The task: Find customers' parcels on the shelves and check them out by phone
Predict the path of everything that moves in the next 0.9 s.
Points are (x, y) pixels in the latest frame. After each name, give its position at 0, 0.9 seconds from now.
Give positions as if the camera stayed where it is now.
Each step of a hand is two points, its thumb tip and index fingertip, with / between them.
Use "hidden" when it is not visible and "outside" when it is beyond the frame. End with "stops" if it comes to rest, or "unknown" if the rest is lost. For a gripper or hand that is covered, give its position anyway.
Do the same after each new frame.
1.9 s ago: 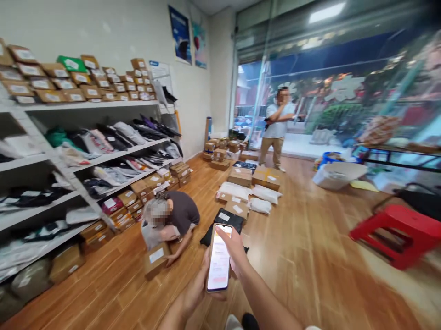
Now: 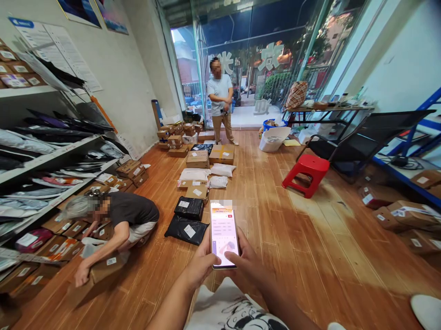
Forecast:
smartphone: (224, 235) (214, 240)
left hand: (218, 264)/(213, 218) (208, 267)/(208, 225)
right hand: (224, 250)/(223, 228) (223, 240)/(216, 238)

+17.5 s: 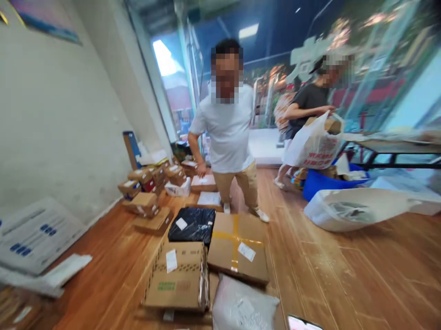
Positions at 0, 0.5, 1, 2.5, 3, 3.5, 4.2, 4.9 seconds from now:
smartphone: outside (326, 290) outside hidden hidden hidden hidden hidden

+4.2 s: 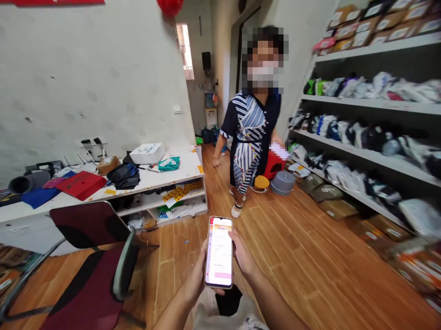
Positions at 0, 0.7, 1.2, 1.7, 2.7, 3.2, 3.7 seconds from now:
smartphone: (220, 252) (189, 165) hidden hidden (173, 151) (174, 154) (180, 156)
teal mailer bag: (169, 164) (169, 164) (174, 154) (168, 142) (168, 142) (168, 142) (174, 153)
left hand: (206, 244)/(211, 233) (177, 162)/(183, 165) (173, 162)/(173, 159) (166, 163)/(167, 165) (165, 164)/(166, 166) (170, 152)/(173, 156) (171, 161)/(170, 165)
right hand: (226, 230)/(220, 231) (190, 160)/(191, 164) unknown

